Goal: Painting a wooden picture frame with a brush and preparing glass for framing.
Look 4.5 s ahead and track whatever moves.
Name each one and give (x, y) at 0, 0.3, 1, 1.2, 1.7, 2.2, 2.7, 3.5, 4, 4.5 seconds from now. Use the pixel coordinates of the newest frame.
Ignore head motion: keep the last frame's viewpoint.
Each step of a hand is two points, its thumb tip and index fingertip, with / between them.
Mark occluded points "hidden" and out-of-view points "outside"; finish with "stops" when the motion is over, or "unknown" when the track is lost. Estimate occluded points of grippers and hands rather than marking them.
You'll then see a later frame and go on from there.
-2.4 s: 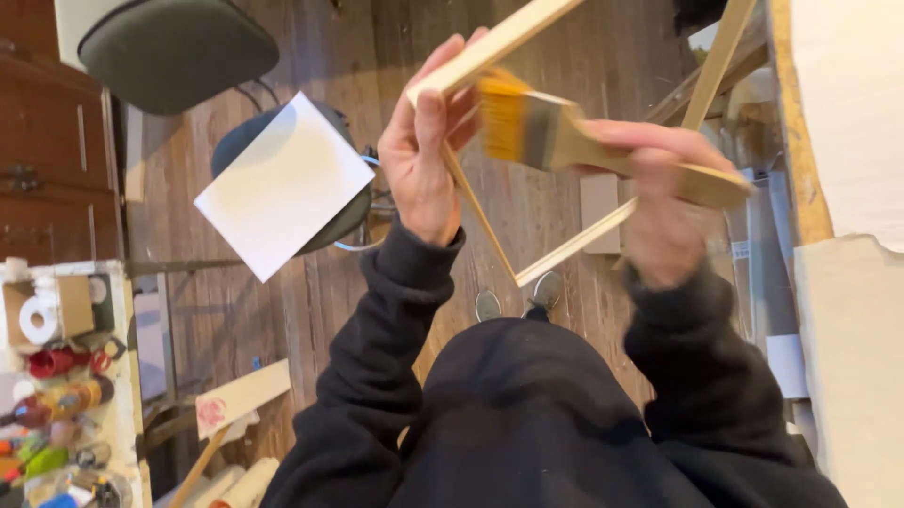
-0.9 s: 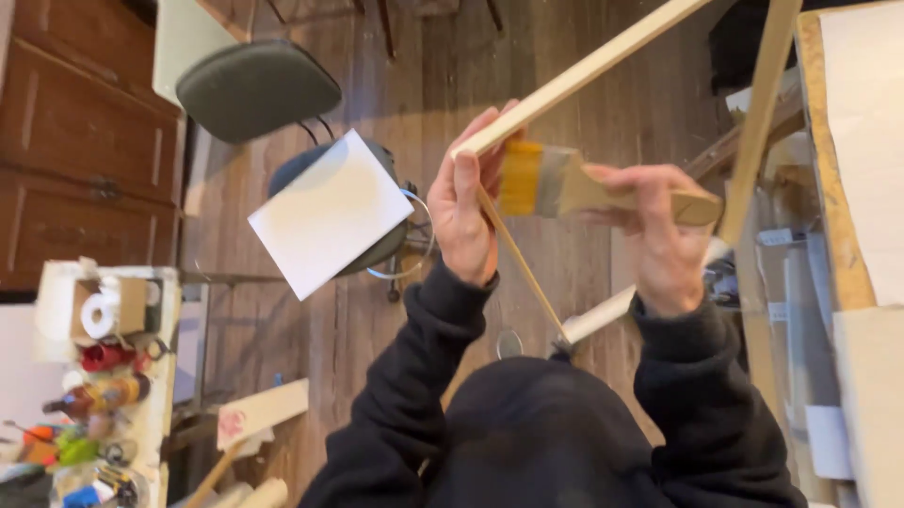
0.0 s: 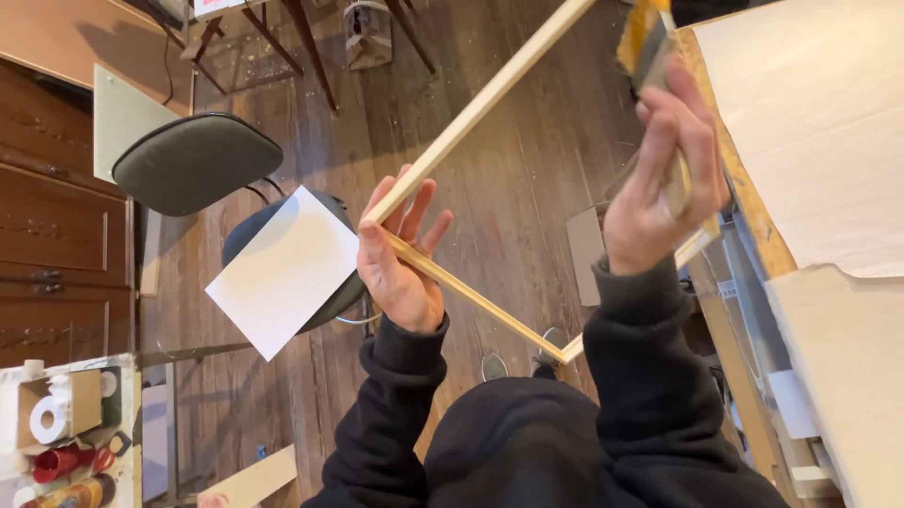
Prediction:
large wooden picture frame: (565, 169) (520, 165) (500, 185) (583, 244) (669, 352) outside outside outside outside outside
flat brush with yellow bristles: (664, 92) (752, 60) (674, 218) (728, 303) (733, 467) outside outside outside outside (854, 407)
left hand: (367, 226)/(384, 180) (379, 234)/(388, 187) (402, 255)/(405, 205) (455, 279)/(453, 248) outside/(805, 484) outside outside outside outside (507, 362)/(505, 348)
right hand: (663, 112)/(651, 103) (759, 34)/(747, 19) (690, 182)/(651, 186) (742, 222)/(700, 234) (702, 419)/(667, 424) outside outside outside outside outside/(894, 409)

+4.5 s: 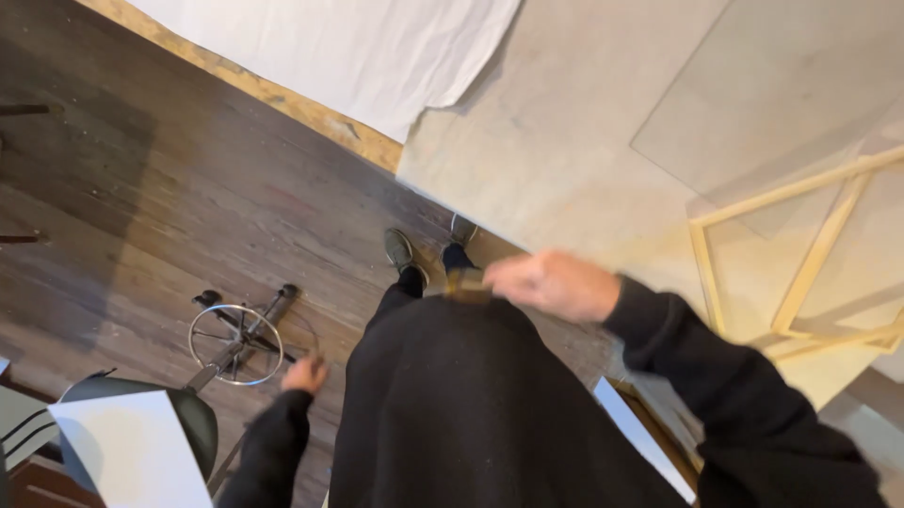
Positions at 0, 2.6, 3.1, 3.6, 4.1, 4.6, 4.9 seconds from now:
flat brush with yellow bristles: (483, 285) (106, 134) outside outside outside (185, 296) (488, 82)
left hand: (334, 365)/(328, 350) (297, 351)/(297, 347) unknown
right hand: (527, 255)/(518, 248) (153, 132)/(144, 117) (10, 3)/(17, 10) outside (17, 166)/(28, 166) (214, 280)/(208, 277) (489, 120)/(487, 123)

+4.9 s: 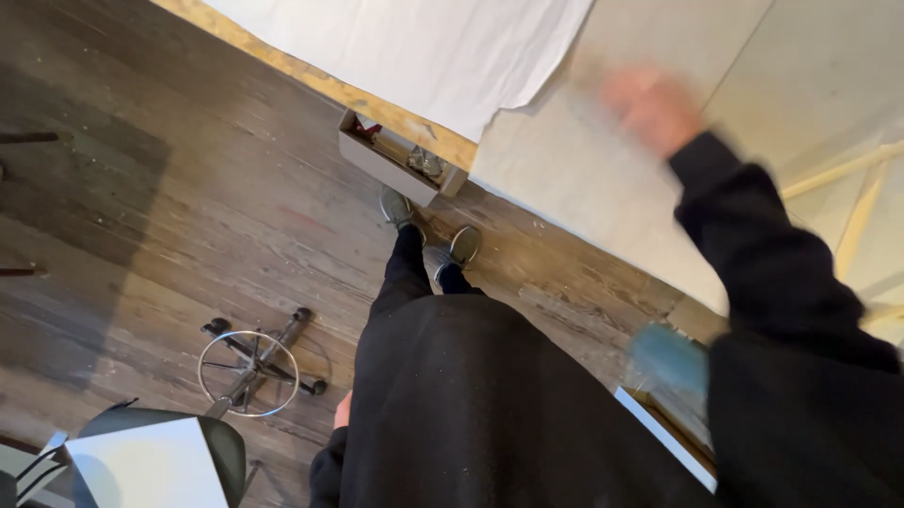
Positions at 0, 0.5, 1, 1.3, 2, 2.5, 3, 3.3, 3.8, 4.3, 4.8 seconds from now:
flat brush with yellow bristles: (607, 82) (629, 336) (698, 349) (718, 406) (722, 351) (671, 384) outside outside outside outside outside
left hand: (362, 397)/(359, 383) (334, 391)/(336, 375) (300, 357)/(301, 347) (299, 333)/(302, 321) (423, 321)/(422, 308) (403, 293)/(401, 284) (577, 368)/(592, 352) outside outside outside outside
right hand: (609, 115)/(599, 120) (633, 279)/(631, 291) (714, 336)/(710, 342) (708, 348)/(713, 368) (722, 346)/(702, 347) (676, 350)/(656, 348) outside outside outside outside outside

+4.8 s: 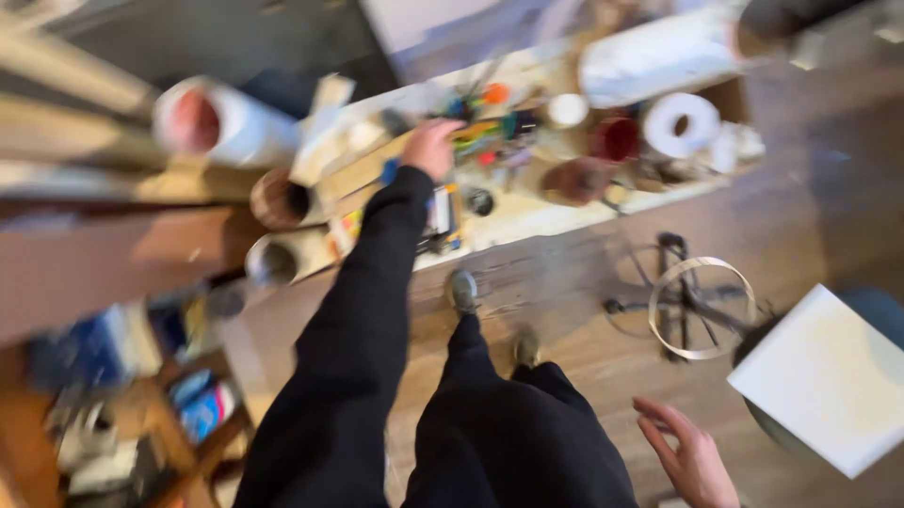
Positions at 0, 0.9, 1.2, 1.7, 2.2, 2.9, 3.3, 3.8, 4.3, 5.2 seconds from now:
flat brush with yellow bristles: (463, 134) (511, 93) (511, 93) (511, 93) (511, 93) (511, 93) (511, 93) (511, 93) (511, 93) hidden
bundle of crumpled white tissues: (734, 147) (734, 147) (692, 153) (713, 140) (749, 112) (819, 44) (776, 89) (561, 271) (569, 281) outside
left hand: (448, 137)/(462, 123) (680, 181)/(688, 144) (662, 166)/(669, 143) (662, 162)/(667, 144) (715, 168)/(722, 98) (774, 95)/(765, 38) (772, 150)/(742, 87) (576, 297)/(528, 269) (579, 304)/(553, 284) outside
right hand: (643, 427)/(639, 404) (676, 178)/(705, 126) (662, 187)/(691, 136) (701, 162)/(713, 135) (722, 137)/(727, 116) (816, 78)/(824, 58) (776, 138)/(785, 115) (704, 153)/(700, 153) (694, 152)/(693, 148) outside

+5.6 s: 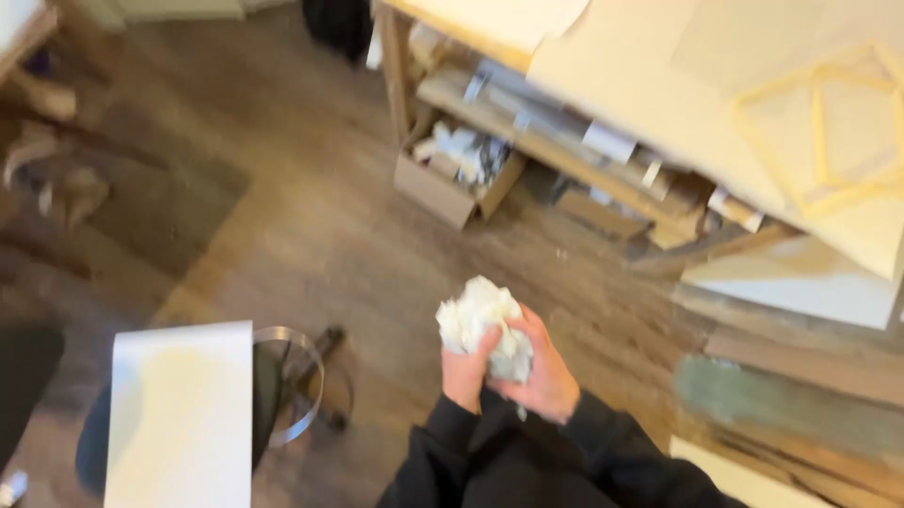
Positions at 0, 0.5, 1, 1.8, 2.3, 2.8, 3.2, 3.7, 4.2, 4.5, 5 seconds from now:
large wooden picture frame: (831, 130) (831, 130) (831, 130) (823, 150) (837, 168) (897, 135) outside outside outside outside outside
small wooden picture frame: (862, 130) (862, 130) (862, 130) (862, 130) (833, 159) outside outside outside outside outside outside
bundle of crumpled white tissues: (483, 327) (590, 144) (648, 28) (615, 6) stops
left hand: (507, 323)/(469, 308) (603, 148)/(573, 140) (552, 79)/(547, 74) (691, 99)/(682, 90) (745, 140)/(749, 133) (796, 117)/(802, 102) outside outside outside outside outside
right hand: (487, 375)/(510, 315) (591, 144)/(636, 117) (645, 7)/(688, 7) (843, 172)/(897, 188) (881, 205)/(892, 210) outside outside outside outside outside outside

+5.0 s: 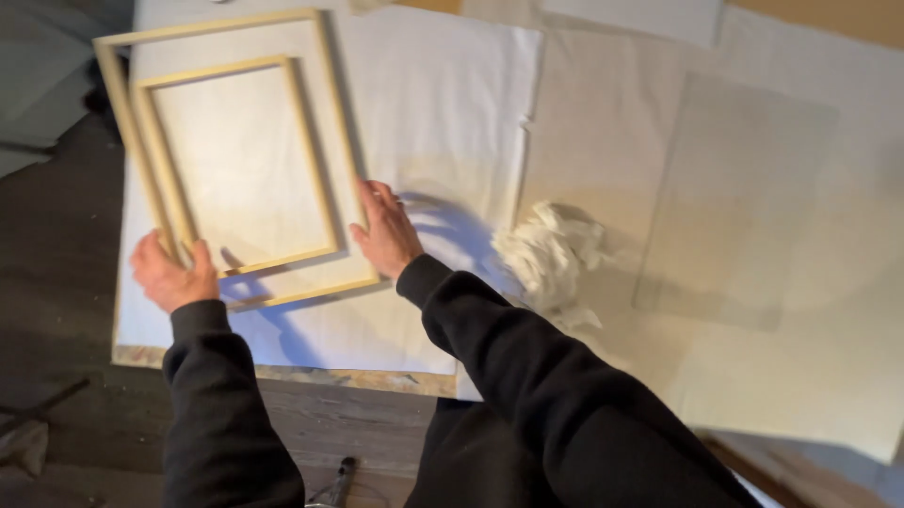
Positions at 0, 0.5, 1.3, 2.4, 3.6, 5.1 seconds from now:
large wooden picture frame: (240, 162) (234, 180) stops
bundle of crumpled white tissues: (551, 261) (551, 261) (551, 261) (551, 261) (551, 261) (468, 141)
crumpled white tissue wad: hidden hidden (458, 237) (803, 376) (838, 393) (778, 403)
small crumpled white tissue wad: hidden hidden (589, 245) (859, 400) (866, 410) (866, 410)
left hand: (201, 243)/(169, 231) (524, 315)/(543, 226) (463, 248)/(456, 228) (818, 372)/(786, 361) (547, 331)/(579, 257) (475, 135)/(461, 128)
right hand: (362, 230)/(359, 180) (583, 331)/(615, 280) (584, 260)/(595, 222) (852, 391)/(853, 396) (857, 387)/(854, 374) (792, 403)/(795, 390)

